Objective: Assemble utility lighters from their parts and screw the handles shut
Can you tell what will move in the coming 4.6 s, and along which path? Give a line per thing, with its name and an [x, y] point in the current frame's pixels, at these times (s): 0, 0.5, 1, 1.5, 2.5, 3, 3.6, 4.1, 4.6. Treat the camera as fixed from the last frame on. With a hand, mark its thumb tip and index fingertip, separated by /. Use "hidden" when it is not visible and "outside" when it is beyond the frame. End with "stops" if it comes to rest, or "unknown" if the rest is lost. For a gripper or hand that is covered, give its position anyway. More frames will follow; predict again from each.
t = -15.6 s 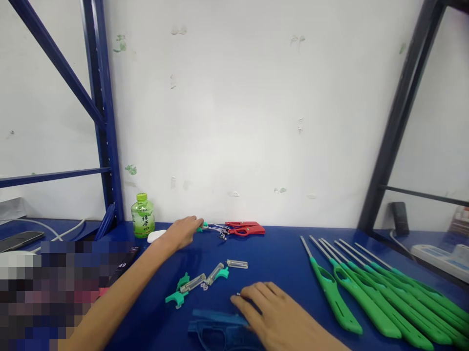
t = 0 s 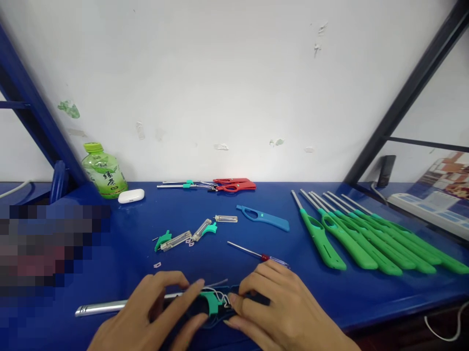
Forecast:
metal lighter tube with green collar and wires: [136, 304] [139, 302] [160, 307] [153, 309] [155, 307] [155, 307] [156, 306] [154, 306] [160, 309]
right hand: [229, 314]/[233, 308] [232, 303]/[229, 300] [234, 303]/[232, 301] [233, 311]/[220, 284] [233, 310]/[213, 291] [233, 309]/[212, 292] [233, 310]/[214, 292] [231, 308]/[218, 288] [223, 232]/[219, 230]

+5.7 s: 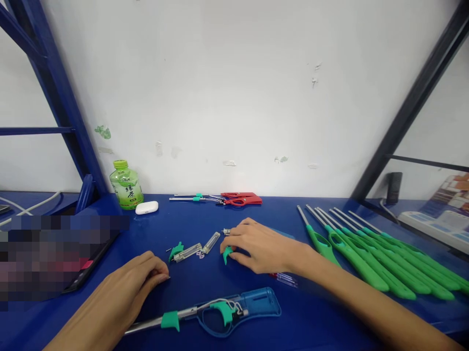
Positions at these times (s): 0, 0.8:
small metal clip: [169, 277] [169, 264]
right hand: [232, 253]/[224, 257] [220, 240]/[213, 243]

